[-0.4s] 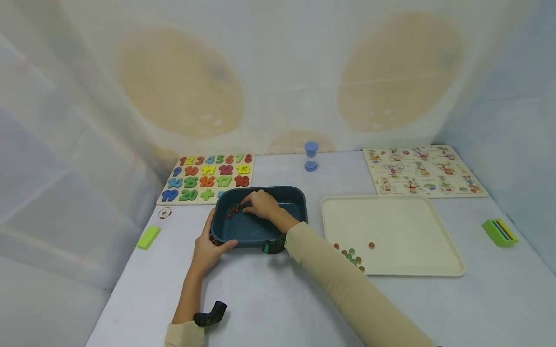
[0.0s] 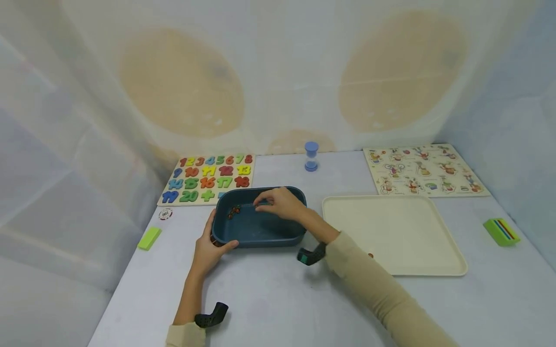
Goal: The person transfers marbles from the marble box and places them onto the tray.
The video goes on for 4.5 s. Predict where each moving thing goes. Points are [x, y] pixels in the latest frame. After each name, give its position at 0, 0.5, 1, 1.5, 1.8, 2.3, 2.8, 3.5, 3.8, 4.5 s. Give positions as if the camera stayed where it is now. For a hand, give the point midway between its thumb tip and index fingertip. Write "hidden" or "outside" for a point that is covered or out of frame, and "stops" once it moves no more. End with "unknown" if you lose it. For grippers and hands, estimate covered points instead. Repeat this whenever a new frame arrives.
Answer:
amber glass marble: [255, 206] [367, 210] [382, 224] [396, 267] stops
red glass marble: hidden hidden hidden hidden hidden hidden [239, 213] [362, 216] [373, 226] [368, 229]
right hand: [258, 208] [367, 211] [382, 222] [290, 196] [246, 201] [238, 211] [242, 214] [363, 217] [373, 224] [264, 192]

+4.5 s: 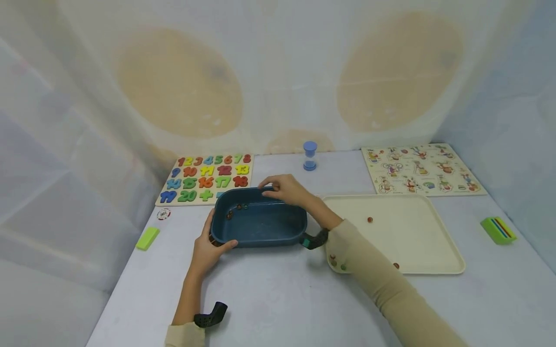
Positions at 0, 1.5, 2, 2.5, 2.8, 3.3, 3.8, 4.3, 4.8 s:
green glass marble: hidden [358, 211] [360, 254] stops
red glass marble: hidden hidden hidden hidden hidden [235, 207] [267, 196] [369, 217] [341, 239]
right hand: [263, 192] [359, 211] [366, 212] [266, 191] [239, 195] [237, 207] [272, 198] [368, 219] [336, 205]

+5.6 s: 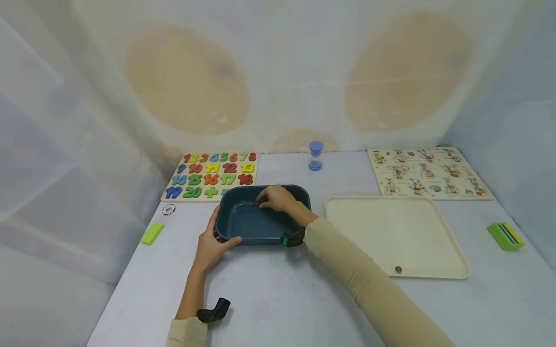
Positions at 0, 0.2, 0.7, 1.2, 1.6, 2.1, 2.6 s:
red glass marble: [257, 203] [258, 205] [328, 200] [360, 232] [360, 232] [360, 232] hidden
right hand: [259, 204] [259, 206] [328, 202] [359, 210] [280, 188] [249, 200] [254, 202]

